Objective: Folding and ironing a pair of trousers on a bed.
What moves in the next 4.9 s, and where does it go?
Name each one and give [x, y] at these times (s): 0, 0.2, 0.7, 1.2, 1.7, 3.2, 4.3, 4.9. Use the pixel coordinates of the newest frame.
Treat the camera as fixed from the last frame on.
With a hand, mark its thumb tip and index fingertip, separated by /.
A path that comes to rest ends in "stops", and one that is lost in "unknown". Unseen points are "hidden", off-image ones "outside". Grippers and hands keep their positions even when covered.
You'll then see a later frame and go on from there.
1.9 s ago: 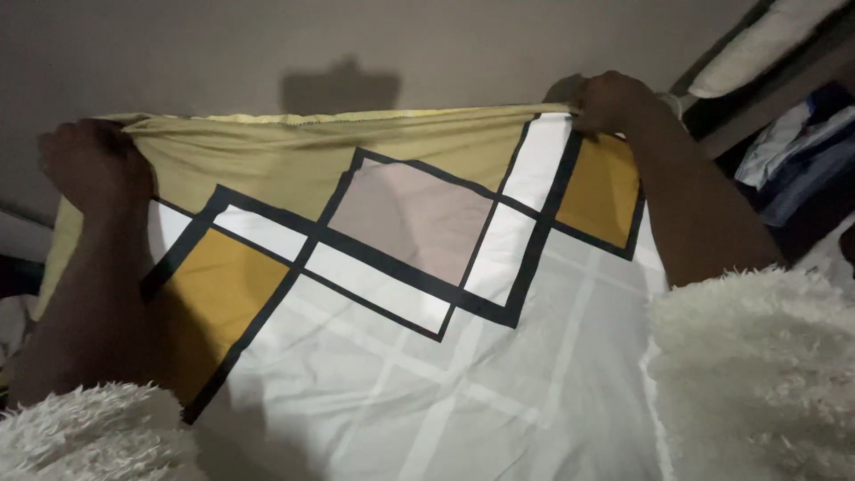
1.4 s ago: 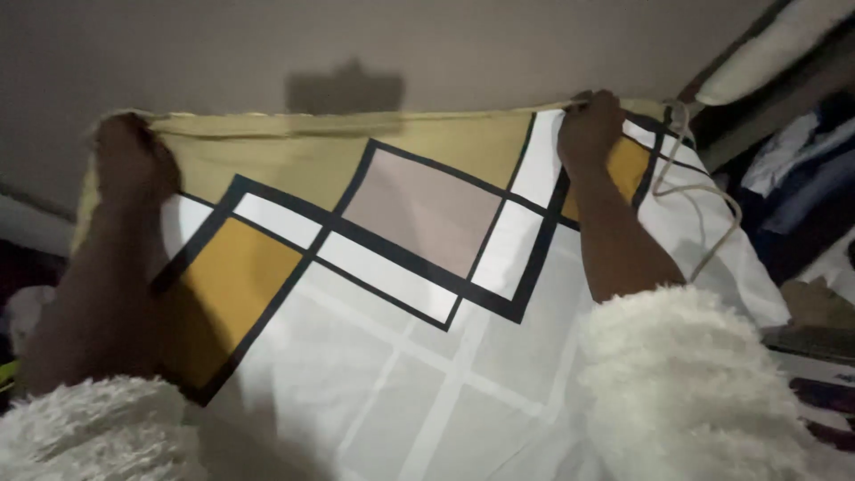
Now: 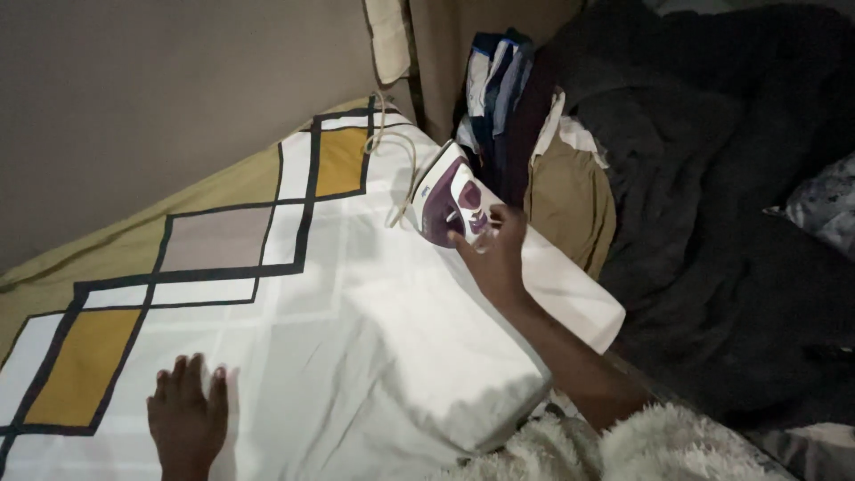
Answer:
left hand: [225, 374]/[199, 360] [215, 377]/[191, 369] [221, 385]/[197, 377] [220, 388]/[194, 387] [221, 391]/[192, 382] stops
right hand: [454, 239]/[490, 212] [449, 235]/[480, 206] [459, 225]/[486, 215] stops

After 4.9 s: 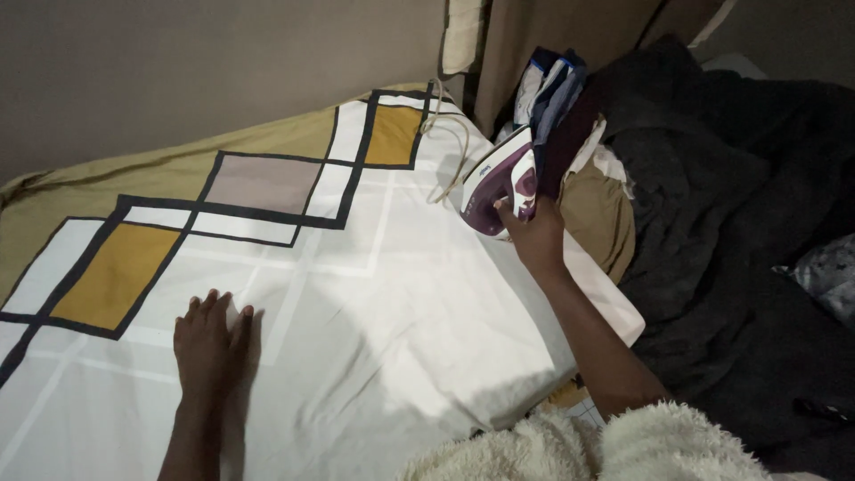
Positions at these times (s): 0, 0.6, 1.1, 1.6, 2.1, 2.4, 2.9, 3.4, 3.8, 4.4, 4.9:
khaki trousers: [598, 210] [598, 210] [598, 210] [598, 210] [598, 210] [598, 210] [589, 226] [601, 226] [648, 214] [720, 152] [267, 346]
left hand: [249, 313]/[225, 296] [252, 311]/[226, 293] [253, 313]/[232, 295] [322, 296]/[312, 270] [524, 280]/[521, 250] [584, 240]/[577, 210] [597, 227]/[587, 196] [589, 236]/[577, 210] [584, 242]/[578, 222] [518, 220]/[544, 211] outside/[108, 160]
right hand: [499, 206]/[521, 195] [502, 206]/[521, 196] [504, 218]/[533, 194] [553, 228]/[591, 202] [598, 227]/[626, 212] [590, 209]/[610, 202] [550, 219]/[554, 220] [608, 205]/[602, 210] [704, 137]/[725, 135] [609, 119]/[598, 95] outside/[349, 477]

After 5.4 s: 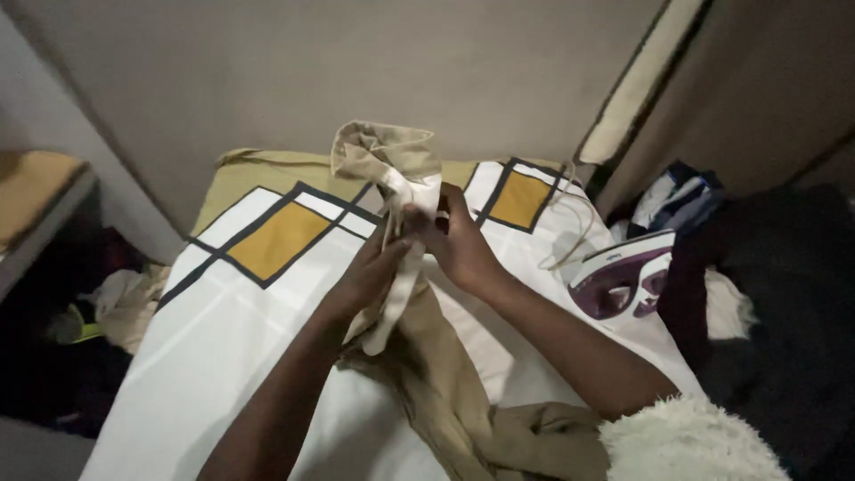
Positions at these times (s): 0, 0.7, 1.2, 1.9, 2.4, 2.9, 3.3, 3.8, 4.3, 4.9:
khaki trousers: [414, 314] [432, 279] [424, 238] [423, 251] [420, 234] [415, 242] [415, 246] [410, 235] [416, 234] [401, 230]
left hand: [398, 236]/[407, 207] [199, 212]/[207, 204] [289, 187]/[273, 169] [388, 356]/[402, 342] [234, 382]/[222, 349] [293, 386]/[277, 355] [188, 407]/[189, 404] [414, 317]/[428, 348] [392, 245]/[398, 256] [256, 154]/[283, 154]
right hand: [411, 222]/[425, 193] [629, 165]/[635, 160] [513, 133]/[533, 103] [543, 318]/[538, 290] [546, 368]/[560, 344] [560, 372]/[566, 357] [610, 411]/[605, 393] [637, 456]/[612, 422] [559, 395]/[566, 382] [536, 244]/[525, 249]

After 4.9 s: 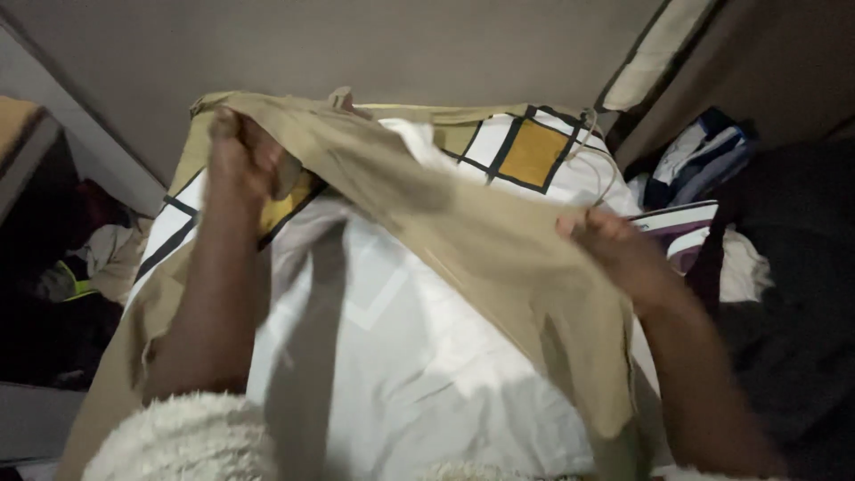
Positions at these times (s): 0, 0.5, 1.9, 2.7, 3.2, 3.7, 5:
khaki trousers: [401, 200] [375, 206] [370, 215] [386, 231] [380, 230] [377, 226] [384, 190]
left hand: [228, 111]/[260, 108] [301, 219]/[311, 233] [393, 312]/[403, 318] [427, 348]/[439, 345] [378, 358]/[394, 353] [346, 195]/[334, 210] [359, 198]/[340, 208]
right hand: [558, 219]/[545, 222] [498, 310]/[509, 283] [521, 354]/[525, 326] [558, 368]/[560, 336] [577, 408]/[564, 377] [448, 264]/[454, 248] [496, 302]/[506, 284]

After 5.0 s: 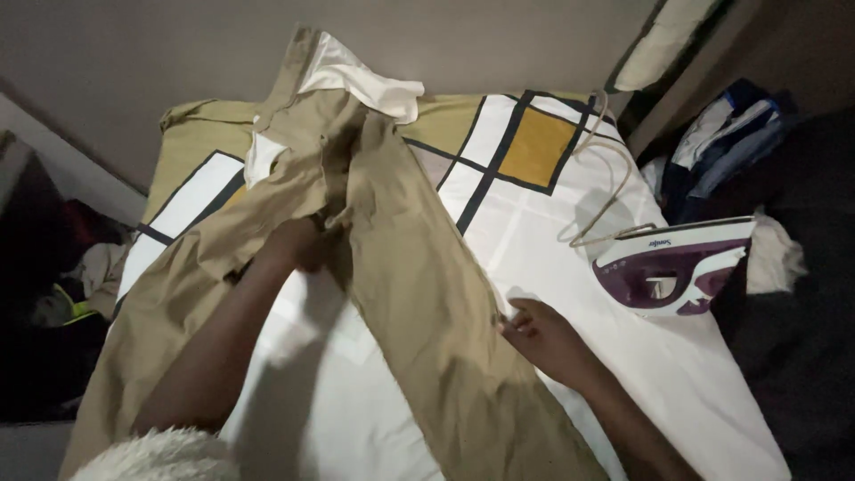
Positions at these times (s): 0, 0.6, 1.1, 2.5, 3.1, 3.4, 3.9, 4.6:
khaki trousers: [367, 207] [344, 208] [345, 208] [381, 175] [361, 218] [357, 243] [337, 240] [353, 193]
left hand: [342, 216]/[324, 226] [218, 132]/[230, 151] [312, 198]/[308, 216] [300, 143]/[310, 153] [405, 329]/[396, 321] [433, 405]/[430, 394] [404, 347]/[400, 319] [324, 193]/[302, 194]
right hand: [494, 327]/[505, 302] [488, 278]/[497, 276] [486, 321]/[491, 312] [528, 357]/[533, 318] [531, 382]/[528, 356] [528, 407]/[523, 359] [464, 358]/[454, 330] [418, 181]/[428, 159]

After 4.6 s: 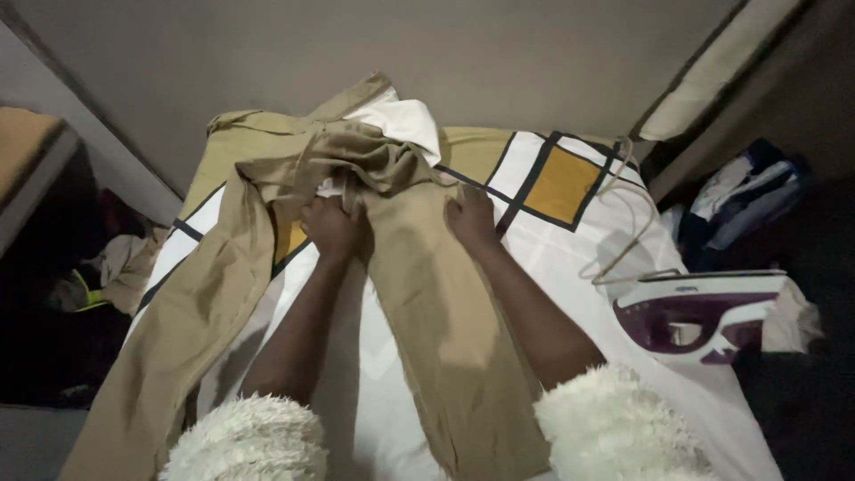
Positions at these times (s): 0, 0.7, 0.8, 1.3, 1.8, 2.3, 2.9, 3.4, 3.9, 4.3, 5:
purple and white iron: [695, 318] [695, 318] [695, 318] [702, 320] [639, 345] [487, 425] [464, 431] [417, 309] [381, 233] [449, 371] [467, 231]
khaki trousers: [394, 207] [391, 221] [391, 221] [393, 248] [379, 251] [377, 248] [386, 213] stops
left hand: [361, 203]/[338, 202] [413, 332]/[404, 293] [425, 377]/[414, 333] outside outside outside [364, 311]/[368, 310] [360, 237]/[359, 234] [343, 229]/[338, 221] [371, 244]/[370, 233] [365, 248]/[363, 236]
right hand: [452, 202]/[463, 182] [508, 319]/[512, 291] [558, 348]/[565, 326] [689, 351]/[719, 345] [635, 329]/[666, 310] [474, 396]/[492, 365] [446, 399]/[471, 373] [399, 287]/[428, 266] [364, 218]/[377, 198] [433, 339]/[459, 320] [451, 211]/[472, 196]

